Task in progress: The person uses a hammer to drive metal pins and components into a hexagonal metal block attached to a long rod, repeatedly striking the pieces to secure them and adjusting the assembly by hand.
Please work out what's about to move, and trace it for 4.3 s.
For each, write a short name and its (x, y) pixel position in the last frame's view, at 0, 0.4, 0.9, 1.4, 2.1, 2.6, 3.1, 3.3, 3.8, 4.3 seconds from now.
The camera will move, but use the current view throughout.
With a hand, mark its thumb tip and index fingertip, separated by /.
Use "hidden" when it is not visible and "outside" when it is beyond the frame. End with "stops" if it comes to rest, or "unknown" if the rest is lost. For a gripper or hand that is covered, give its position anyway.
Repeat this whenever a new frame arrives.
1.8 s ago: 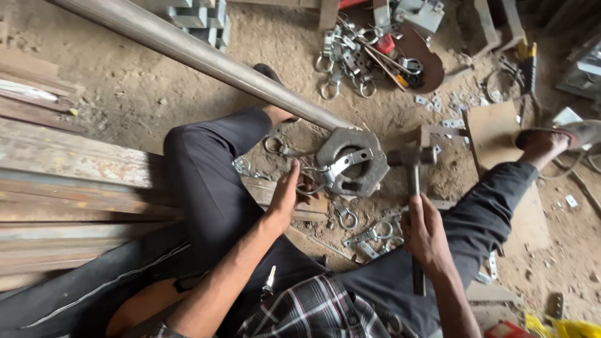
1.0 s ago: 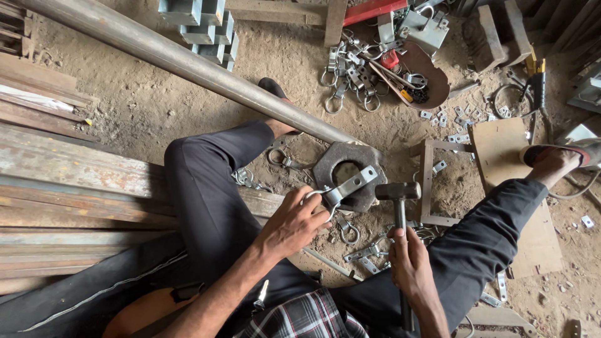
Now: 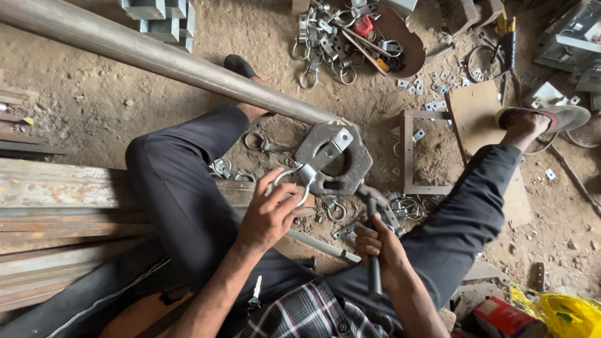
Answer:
steel hammer: (372, 214) (419, 180) (389, 166) (373, 175) (405, 177) (407, 182) (406, 182) (425, 189) (404, 176) (381, 181)
metal ring with perforated strap: (311, 170) (315, 170) (314, 172) (304, 173) (318, 183) (324, 180) (319, 181) (321, 179) (311, 181) (310, 176)
left hand: (300, 207)/(303, 198) (302, 203)/(305, 194) (299, 200)/(303, 194) (295, 204)/(297, 195) (296, 191)/(290, 200) (286, 175)/(294, 194) (287, 179)/(301, 192) (286, 175)/(298, 191) (275, 183)/(285, 199) (277, 181)/(288, 196)
right hand: (380, 215)/(374, 223) (416, 205)/(408, 216) (389, 193)/(389, 193) (375, 199)/(370, 205) (406, 198)/(395, 209) (408, 202)/(398, 214) (409, 202)/(404, 210) (416, 209)/(416, 213) (399, 197)/(407, 198) (368, 197)/(380, 187)

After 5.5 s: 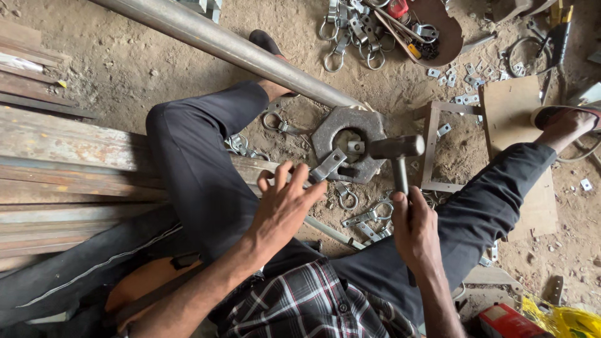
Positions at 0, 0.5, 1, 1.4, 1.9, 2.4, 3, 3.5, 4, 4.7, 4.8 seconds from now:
steel hammer: (400, 172) (433, 192) (387, 161) (401, 170) (404, 165) (381, 153) (356, 129) (361, 129) (361, 131) (417, 150) (408, 150)
metal ring with perforated strap: (317, 174) (302, 178) (296, 176) (314, 150) (324, 139) (322, 135) (320, 102) (317, 100) (316, 112) (307, 99) (318, 102)
left hand: (312, 194)/(318, 189) (293, 202)/(295, 192) (282, 199)/(287, 189) (321, 173)/(309, 151) (323, 145)/(322, 138) (319, 145)/(316, 125) (328, 111)/(317, 79) (294, 87)/(305, 77) (284, 106)/(298, 99) (277, 103)/(287, 92) (285, 105)/(299, 95)
right hand: (400, 194)/(397, 201) (405, 196)/(417, 197) (389, 189)/(398, 186) (399, 192)/(396, 199) (401, 189)/(399, 196) (379, 176)/(382, 176) (359, 151)/(369, 152) (358, 152)/(370, 151) (358, 151)/(369, 152) (394, 166)/(400, 160) (386, 167)/(389, 158)

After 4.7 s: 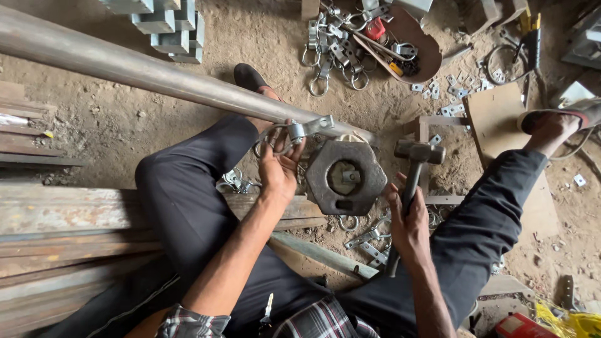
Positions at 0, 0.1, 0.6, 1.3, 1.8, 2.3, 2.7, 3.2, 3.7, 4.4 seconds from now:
steel hammer: (413, 175) (405, 175) (412, 155) (411, 178) (397, 155) (361, 157) (362, 152) (393, 175) stops
metal ring with perforated strap: (297, 131) (308, 133) (313, 132) (310, 134) (312, 143) (312, 147) (317, 143) (312, 139) (312, 139) (314, 144)
hexagonal metal block: (346, 177) (347, 176) (349, 163) (351, 169) stops
left hand: (267, 139)/(277, 126) (275, 140)/(289, 128) (279, 141)/(280, 128) (287, 126)/(286, 119) (303, 134)/(298, 133) (303, 140)/(295, 134) (307, 142)/(286, 125) (292, 147)/(294, 143) (292, 145)/(288, 140) (296, 131)/(299, 144)
right hand: (392, 194)/(398, 185) (384, 195)/(386, 183) (390, 169)/(391, 154) (401, 199)/(403, 197) (388, 182)/(401, 149) (365, 187)/(367, 152) (365, 184)/(367, 148) (388, 200)/(399, 169) stops

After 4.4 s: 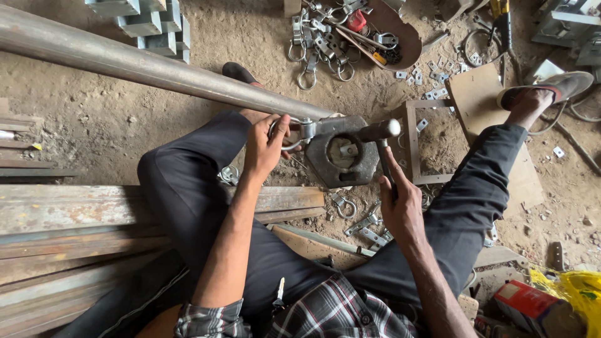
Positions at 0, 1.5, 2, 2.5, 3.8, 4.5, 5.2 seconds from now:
steel hammer: (383, 153) (362, 168) (393, 185) (425, 167) (416, 167) (411, 168) (389, 152)
metal ring with perforated strap: (305, 131) (304, 72) hidden hidden hidden hidden hidden
small metal tab with hole: (348, 150) hidden hidden hidden (377, 168) (328, 117) (325, 127)
left hand: (287, 118)/(290, 132) (272, 80)/(288, 80) (328, 139)/(326, 136) (343, 151)/(349, 134) (373, 172)/(374, 166) (330, 128)/(329, 120) (291, 125)/(280, 104)
right hand: (380, 177)/(388, 144) (363, 203)/(367, 170) (387, 190)/(395, 175) (416, 184)/(425, 162) (408, 182)/(419, 161) (409, 183)/(415, 163) (393, 181)/(401, 149)

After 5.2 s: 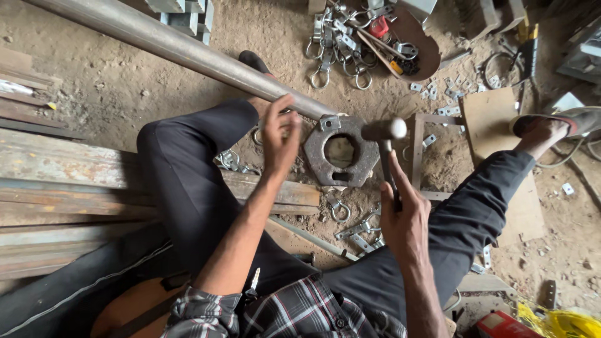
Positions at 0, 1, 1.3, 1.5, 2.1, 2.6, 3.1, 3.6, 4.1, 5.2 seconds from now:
steel hammer: (386, 153) (358, 145) (367, 153) (388, 138) (381, 154) (429, 181) (421, 174) (424, 173) (422, 172) (430, 178)
small metal tab with hole: (330, 123) (328, 127) (326, 126) (332, 127) (332, 123) (332, 127) (348, 168) (343, 169) (343, 169) hidden
steel punch: hidden hidden hidden hidden hidden hidden (327, 251) (327, 251) (321, 240) (398, 154)
left hand: (297, 117)/(290, 95) (323, 133)/(320, 119) (323, 130)/(315, 127) (285, 112)/(290, 113) (334, 128)/(328, 112) (338, 134)/(332, 120) (354, 173)/(353, 165) (326, 222)/(321, 214) (305, 249)/(304, 235) (369, 159)/(371, 135)
right hand: (386, 181)/(397, 151) (356, 170)/(365, 139) (364, 179)/(375, 150) (380, 170)/(392, 142) (373, 183)/(385, 150) (419, 193)/(435, 177) (414, 185)/(427, 169) (417, 185)/(430, 170) (416, 184)/(428, 169) (423, 188)/(437, 174)

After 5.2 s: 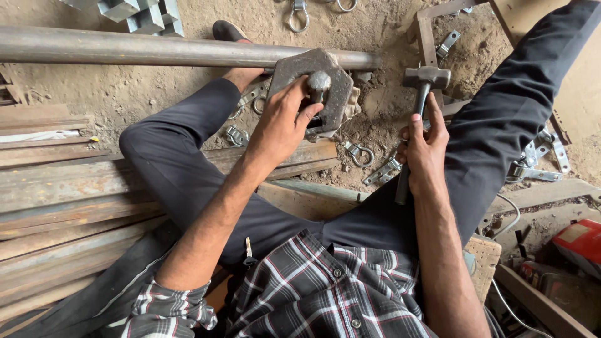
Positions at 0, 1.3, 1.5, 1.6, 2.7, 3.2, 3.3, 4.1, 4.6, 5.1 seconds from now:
steel hammer: (421, 101) (424, 103) (426, 114) (425, 116) (367, 104) (359, 118) (353, 130) (342, 143) (324, 146) (438, 135)
steel punch: (317, 90) (337, 103) (336, 108) (331, 109) (318, 106) (304, 119) (311, 121) hidden hidden (316, 118)
left hand: (320, 105)/(315, 76) (337, 120)/(336, 100) (339, 125)/(339, 106) (338, 125)/(337, 103) (335, 123)/(331, 101) (323, 133)/(320, 110) (325, 134)/(319, 112) (322, 138)/(319, 128) (316, 138)/(307, 126) (335, 124)/(330, 109)
right hand: (412, 115)/(430, 93) (414, 127)/(429, 99) (414, 154)/(443, 109) (408, 161)/(438, 114) (373, 149)/(378, 99) (363, 164)/(365, 118) (349, 173)/(339, 133) (361, 198)/(354, 157) (345, 194)/(333, 161) (422, 168)/(443, 126)

